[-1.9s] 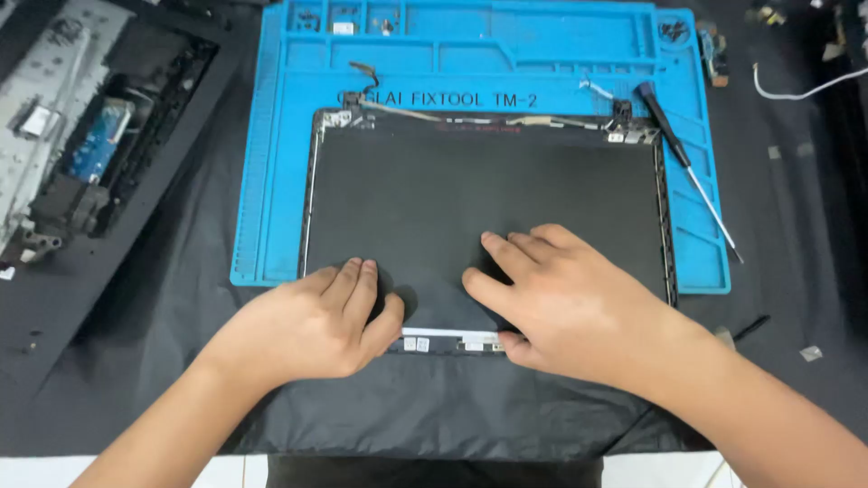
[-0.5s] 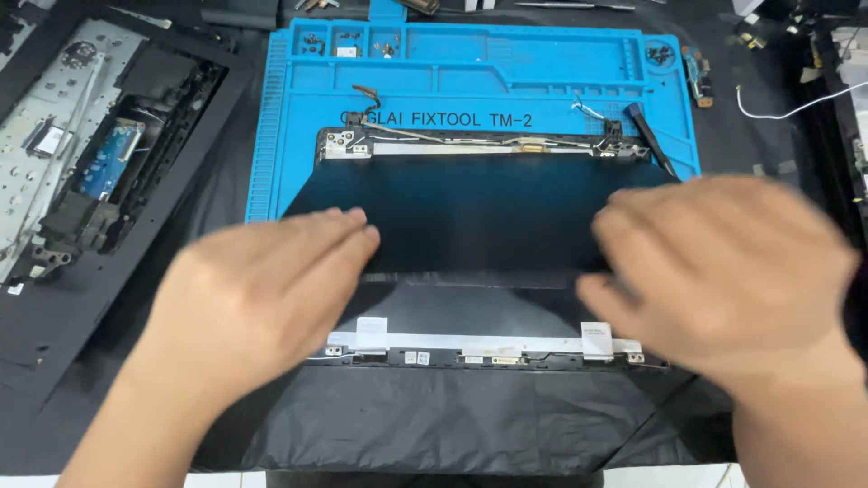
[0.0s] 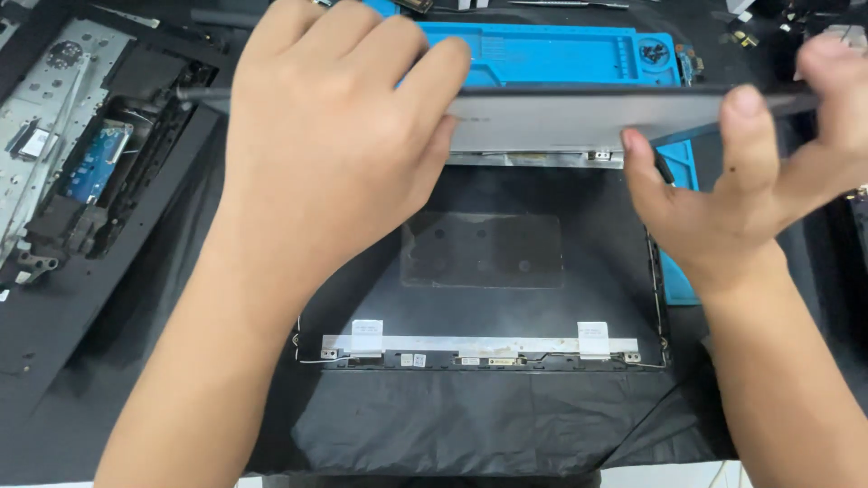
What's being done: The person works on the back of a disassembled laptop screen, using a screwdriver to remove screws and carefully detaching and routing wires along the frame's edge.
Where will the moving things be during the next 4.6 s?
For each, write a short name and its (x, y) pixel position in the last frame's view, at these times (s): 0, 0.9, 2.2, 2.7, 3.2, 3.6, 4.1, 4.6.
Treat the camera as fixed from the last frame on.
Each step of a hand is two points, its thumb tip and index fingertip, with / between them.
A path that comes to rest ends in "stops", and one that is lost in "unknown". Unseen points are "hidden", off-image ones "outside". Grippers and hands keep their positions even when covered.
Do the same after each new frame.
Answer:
black LCD panel: (509, 115) (485, 243) (344, 210) (67, 144) (38, 152) (33, 147) (22, 135) (62, 132)
left hand: (421, 114)/(421, 92) (408, 311)/(441, 266) (224, 352)/(226, 283) (7, 261)/outside (89, 219)/(20, 173) (58, 197)/(9, 157) (83, 194)/(23, 150) (366, 229)/(363, 186)
right hand: (655, 151)/(738, 100) (816, 104)/(771, 87) unknown

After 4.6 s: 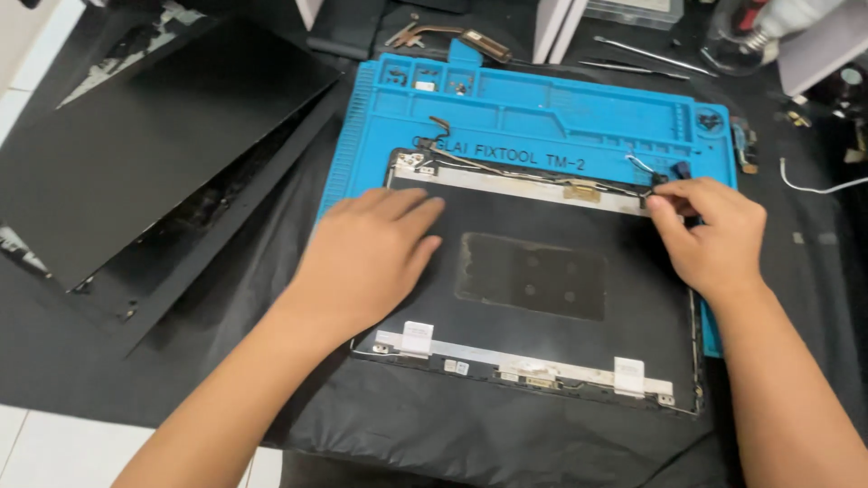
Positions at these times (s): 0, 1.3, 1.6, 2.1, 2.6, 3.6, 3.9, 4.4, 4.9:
beige display cable with taped connector: (635, 197) (640, 201) (639, 202) (634, 202) (634, 201) (651, 203) (651, 207) (656, 214) (654, 218)
left hand: (432, 244)/(435, 206) (496, 188)/(500, 186) (487, 184)/(494, 179) (525, 187)/(532, 180) (542, 193)/(543, 190) (558, 203)/(563, 189) (598, 204)/(589, 197) (612, 205)/(608, 202) (622, 198)/(618, 194)
right hand: (654, 197)/(661, 198) (647, 206)/(657, 198) (646, 206)/(656, 198) (643, 208)/(654, 200) (640, 209)/(653, 202) (682, 206)/(671, 199) (682, 210)/(674, 206) (692, 215)/(682, 212) (687, 231)/(680, 220)

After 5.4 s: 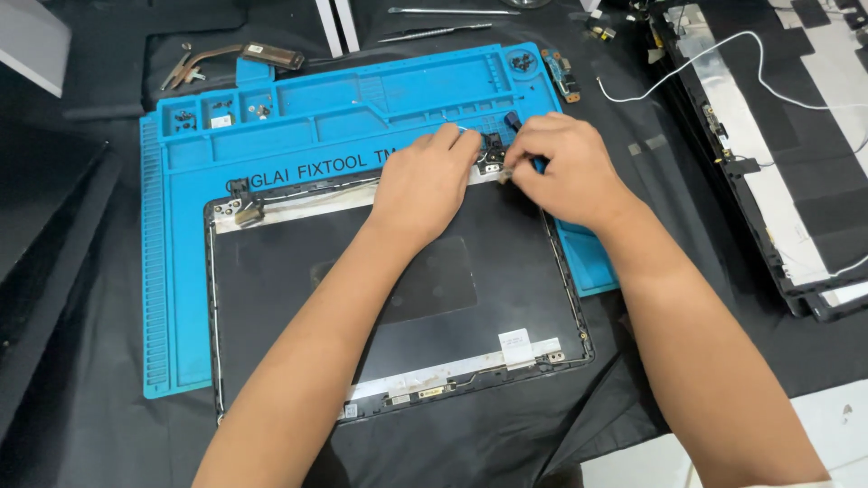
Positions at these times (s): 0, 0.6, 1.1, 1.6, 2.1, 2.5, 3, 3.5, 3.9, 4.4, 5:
beige display cable with taped connector: (502, 163) (499, 157) (518, 138) (515, 134) (518, 132) (520, 132) (526, 132) (524, 131) (522, 136) (525, 146) (528, 149)
left hand: (473, 160)/(468, 150) (484, 169)/(483, 157) (504, 214)/(517, 171) (510, 219)/(510, 164) (510, 217)/(511, 156) (512, 217)/(515, 156) (510, 217)/(511, 158) (509, 218)/(521, 164) (509, 218)/(521, 162) (508, 218)/(520, 162) (513, 198)/(513, 192)
right hand: (518, 165)/(515, 165) (507, 164)/(503, 158) (519, 144)/(516, 133) (520, 144)/(518, 133) (526, 146)/(523, 138) (525, 150)/(525, 142) (531, 145)/(533, 139) (530, 144)/(532, 138) (530, 147)/(529, 141) (536, 168)/(526, 153) (532, 166)/(530, 149)

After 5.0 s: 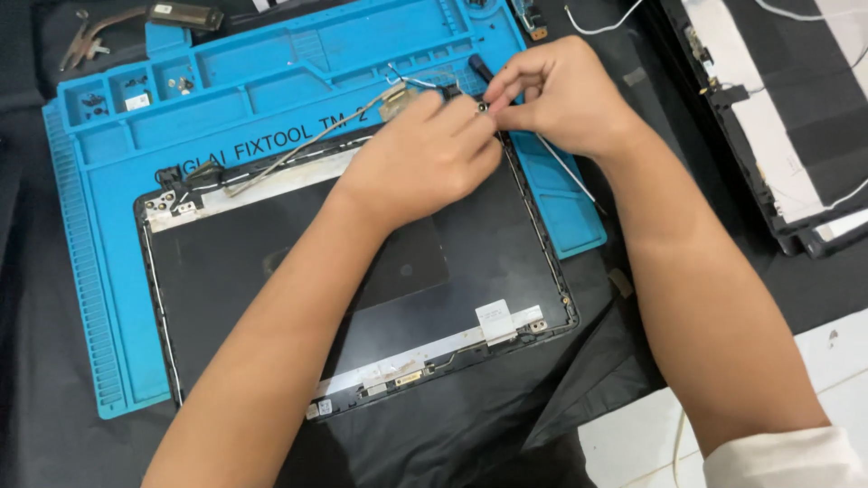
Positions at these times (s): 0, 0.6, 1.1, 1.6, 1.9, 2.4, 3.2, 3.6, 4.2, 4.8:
beige display cable with taped connector: (488, 103) (491, 100) (476, 97) (487, 113) (486, 115) (495, 112) (502, 107) (505, 104) (468, 118) (457, 131)
left hand: (476, 160)/(475, 153) (483, 143)/(485, 141) (481, 147)/(487, 140) (484, 149)/(489, 139) (486, 148)/(489, 138) (506, 171)/(511, 156) (500, 199)/(495, 191) (513, 211)/(504, 205) (531, 218)/(515, 208) (522, 247)/(521, 245)
right hand: (495, 122)/(492, 103) (499, 112)/(496, 91) (513, 120)/(511, 115) (513, 169)/(511, 152) (509, 176)/(519, 162) (521, 170)/(534, 162) (523, 162)/(528, 166) (520, 158)/(532, 171) (554, 214)/(540, 167) (553, 242)/(526, 174)

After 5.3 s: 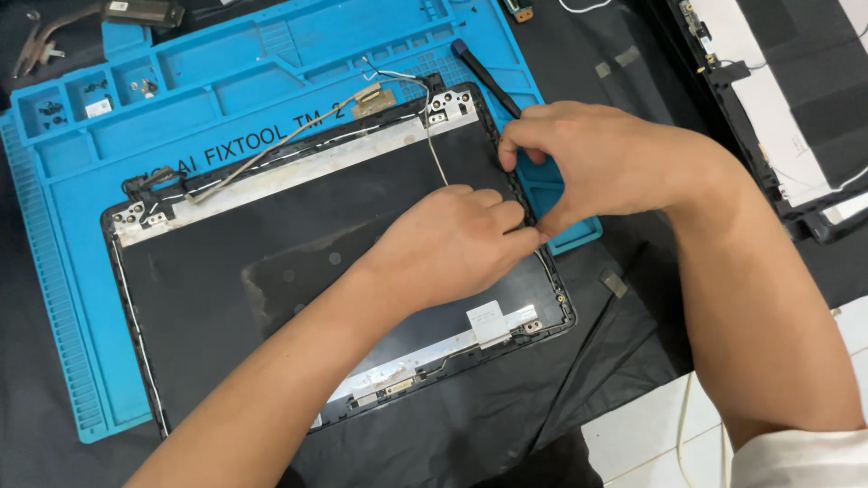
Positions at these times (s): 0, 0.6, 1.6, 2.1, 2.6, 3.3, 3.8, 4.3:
beige display cable with taped connector: (429, 133) (442, 137) (436, 138) (444, 138) (448, 139) (450, 145) (445, 145) (485, 140)
left hand: (510, 250)/(512, 247) (516, 264)/(515, 262) (541, 280)/(528, 271) (541, 291)/(533, 278) (543, 301)/(525, 291) (556, 302)/(536, 300) (529, 303)/(533, 299) (540, 329)/(555, 289)

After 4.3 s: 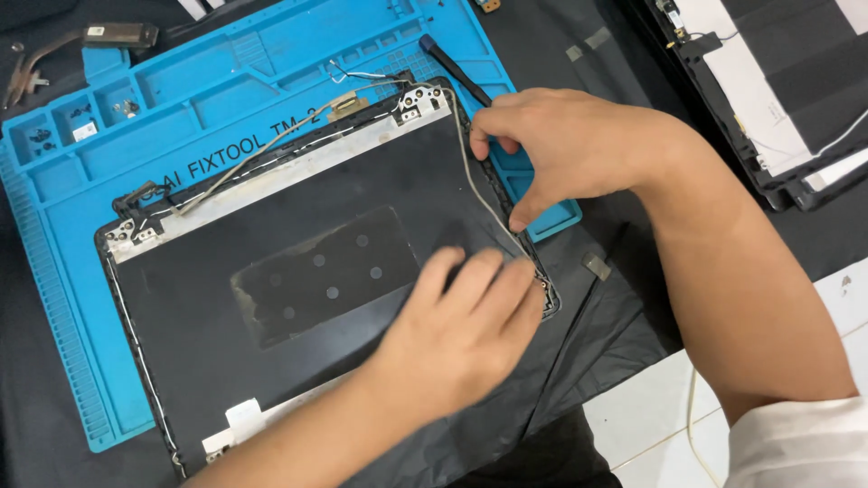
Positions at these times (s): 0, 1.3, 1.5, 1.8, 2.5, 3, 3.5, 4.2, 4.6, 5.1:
beige display cable with taped connector: (461, 138) (485, 139) (485, 141) (488, 138) (474, 146) (485, 145) (488, 137) (479, 149) (481, 148) (471, 153)
left hand: (520, 323)/(531, 282) (527, 351)/(512, 297) (517, 357)/(509, 302) (482, 368)/(499, 324) (478, 367)/(502, 320) (480, 369)/(487, 329) (441, 394)/(457, 350) (442, 400)/(436, 353) (426, 402)/(432, 360) (413, 401)/(422, 371)
right hand: (524, 228)/(489, 154) (572, 346)/(561, 322) (562, 329)/(556, 310) (563, 328)/(562, 319) (535, 330)/(540, 320) (525, 327)/(524, 314) (520, 337)/(514, 320) (481, 347)/(481, 338) (471, 354)/(460, 340) (458, 365)/(443, 349)

